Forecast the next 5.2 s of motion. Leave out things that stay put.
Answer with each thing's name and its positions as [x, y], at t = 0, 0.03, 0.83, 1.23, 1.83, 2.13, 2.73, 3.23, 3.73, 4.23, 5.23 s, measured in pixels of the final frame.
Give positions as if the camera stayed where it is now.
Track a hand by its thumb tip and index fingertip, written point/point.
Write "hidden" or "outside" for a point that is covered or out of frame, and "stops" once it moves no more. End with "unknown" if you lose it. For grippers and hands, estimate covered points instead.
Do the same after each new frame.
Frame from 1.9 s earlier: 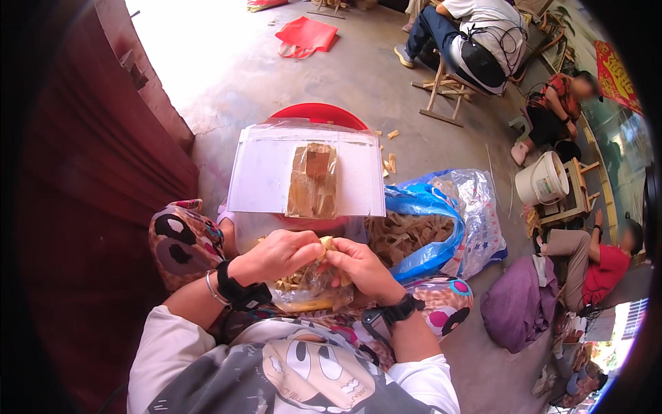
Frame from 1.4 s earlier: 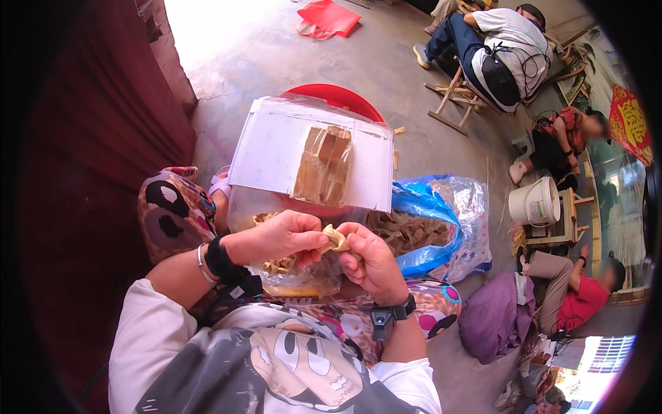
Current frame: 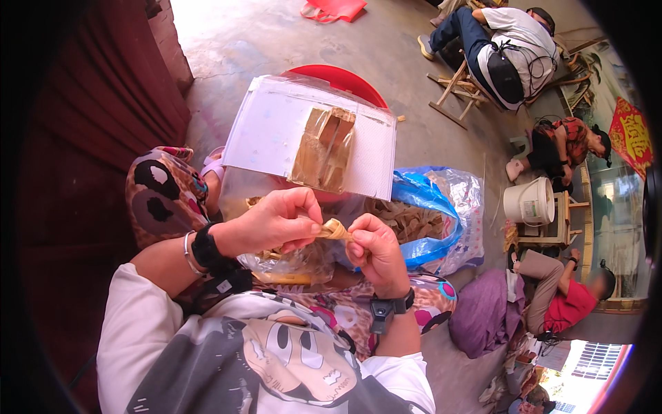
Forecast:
short tan tofu-skin strip: [334, 230] [334, 232] [323, 240] [322, 211] [332, 157] [331, 161] [314, 234] hidden hidden hidden hidden
left hand: [318, 227]/[315, 225] [317, 228]/[315, 225] [309, 234]/[307, 231] [303, 210]/[304, 204] [304, 166]/[316, 152] [306, 166]/[316, 156] [280, 220]/[277, 215] [279, 241]/[280, 232] [280, 262]/[289, 247] [279, 263]/[285, 250] [195, 209]/[208, 184]
right hand: [358, 234]/[355, 228] [358, 234]/[355, 228] [341, 238]/[342, 233] [339, 221]/[342, 212] [347, 166]/[350, 160] [343, 167]/[344, 160] [321, 229]/[319, 227] [319, 263]/[320, 262] [381, 224]/[388, 229] [395, 213]/[395, 214] [316, 256]/[317, 230]

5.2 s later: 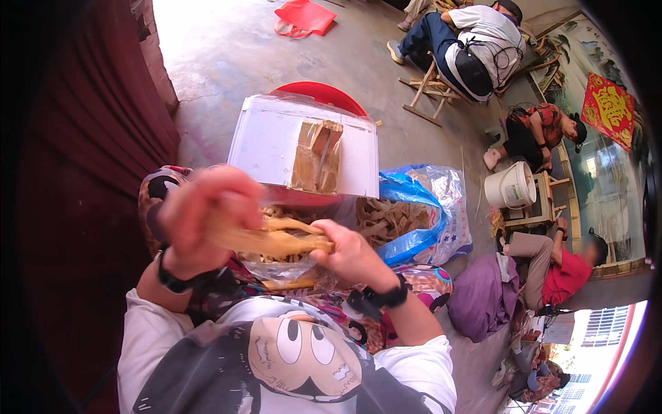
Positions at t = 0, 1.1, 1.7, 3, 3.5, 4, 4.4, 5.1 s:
long tan tofu-skin strip: [271, 240] [367, 209] [340, 232] [335, 210] [349, 177] [340, 195] [326, 208] [315, 217]
left hand: [231, 208]/[239, 187] [271, 180]/[277, 171] [330, 227]/[323, 219] [334, 235]/[324, 251] [281, 187]/[285, 174] [299, 203]/[305, 183] [313, 212]/[316, 201] [304, 218]/[305, 207]
right hand: [318, 255]/[316, 232] [454, 202]/[461, 194] [342, 240]/[333, 225] [340, 221]/[334, 202] [344, 178]/[342, 171] [341, 200]/[336, 183] [330, 214]/[316, 200] [316, 224]/[309, 208]

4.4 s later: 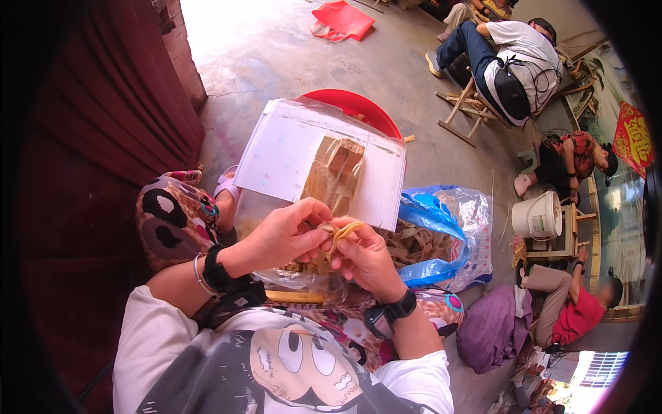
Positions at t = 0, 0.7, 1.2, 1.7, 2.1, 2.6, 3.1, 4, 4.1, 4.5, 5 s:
long tan tofu-skin strip: [340, 233] [328, 240] [327, 245] [334, 233] [339, 232] [328, 242] [333, 255] [343, 191] [343, 190] [362, 205] [332, 235]
left hand: [326, 235]/[332, 223] [317, 239]/[319, 229] [311, 236]/[316, 225] [321, 226]/[312, 234] [319, 222]/[313, 235] [318, 222]/[316, 231] [324, 246]/[316, 248] [310, 195]/[322, 184] [310, 197]/[322, 187] [303, 189]/[307, 184] [305, 230]/[328, 217]
right hand: [343, 240]/[332, 222] [329, 247]/[324, 228] [332, 249]/[315, 238] [352, 232]/[336, 225] [364, 239]/[352, 240] [352, 243]/[344, 244] [340, 252]/[334, 253] [358, 203]/[360, 195] [357, 204]/[359, 197] [367, 211]/[370, 209] [342, 241]/[334, 234]

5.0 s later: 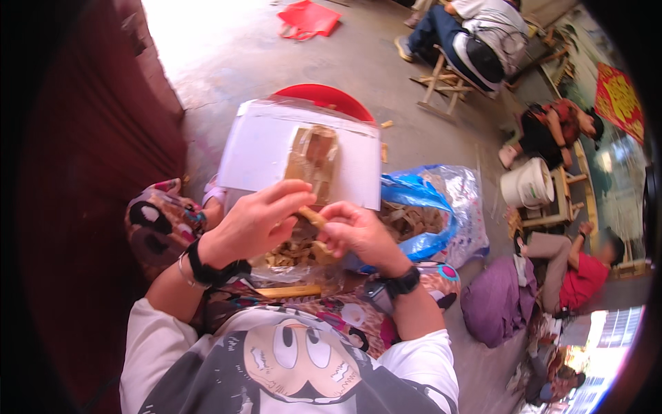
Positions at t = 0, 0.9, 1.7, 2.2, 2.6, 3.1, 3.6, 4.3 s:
long tan tofu-skin strip: [314, 219] [312, 223] [313, 222] [305, 214] [319, 223] [303, 223] [326, 202] [329, 219]
left hand: [287, 219]/[307, 202] [296, 226]/[299, 234] [301, 220]/[309, 212] [303, 213]/[315, 206] [285, 216]/[303, 201] [268, 212]/[281, 217] [244, 186]/[247, 180] [311, 240]/[304, 242]
right hand: [324, 225]/[317, 219] [314, 232]/[317, 211] [328, 219]/[317, 217] [305, 245]/[305, 218] [324, 239]/[321, 220] [331, 239]/[321, 233] [342, 233]/[331, 244] [342, 224]/[327, 208]

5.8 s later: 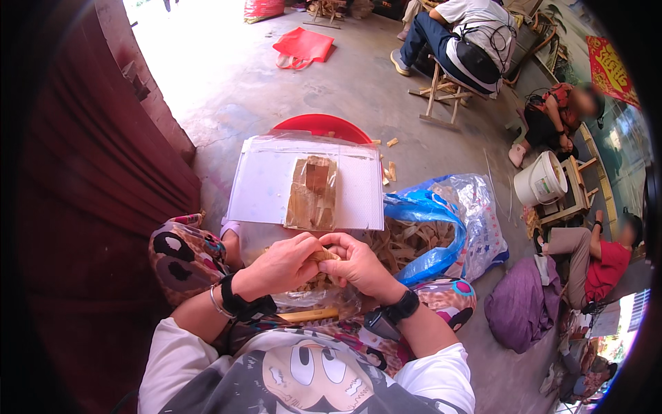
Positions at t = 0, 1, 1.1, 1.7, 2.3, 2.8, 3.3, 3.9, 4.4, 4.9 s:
long tan tofu-skin strip: [324, 257] [322, 251] [321, 252] [330, 254] [324, 253] [320, 254] [321, 206] [321, 248] [326, 222] [336, 235]
left hand: [316, 266]/[318, 254] [317, 265]/[303, 263] [316, 264]/[303, 263] [304, 254]/[297, 272] [305, 238]/[303, 239] [303, 250]/[299, 249] [298, 211]/[304, 200] [312, 251]/[317, 240] [295, 224]/[300, 217] [318, 239]/[325, 236]
right hand: [322, 261]/[319, 244] [329, 254]/[317, 248] [329, 255]/[318, 250] [354, 251]/[346, 254] [340, 253]/[336, 260] [336, 254]/[331, 259] [332, 211]/[335, 208] [319, 242]/[316, 234] [359, 235]/[349, 231] [335, 244]/[332, 231]

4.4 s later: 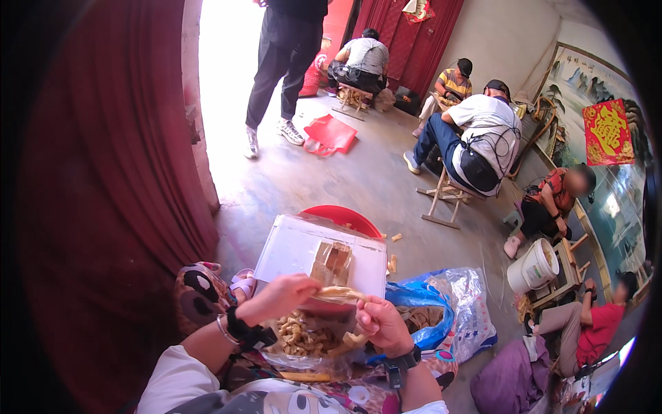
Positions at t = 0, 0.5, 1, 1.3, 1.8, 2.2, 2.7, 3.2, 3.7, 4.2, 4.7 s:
long tan tofu-skin strip: [341, 295] [346, 307] [350, 304] [345, 337] [337, 316] [336, 311] [343, 319] [345, 316] [351, 321] [342, 325] [340, 322]
left hand: [315, 292]/[320, 288] [331, 308]/[337, 306] [333, 307]/[335, 303] [337, 330]/[343, 325] [333, 319]/[331, 313] [335, 314]/[331, 307] [335, 318]/[334, 309] [339, 315]/[330, 330] [339, 321]/[326, 338] [337, 316]/[335, 322] [329, 320]/[327, 320]
right hand: [367, 308]/[359, 304] [344, 314]/[343, 304] [351, 307]/[344, 303] [346, 319]/[335, 311] [333, 320]/[335, 309] [338, 315]/[339, 310] [343, 320]/[332, 315] [357, 305]/[342, 315] [361, 298]/[363, 301] [346, 306]/[348, 306] [346, 303]/[350, 303]

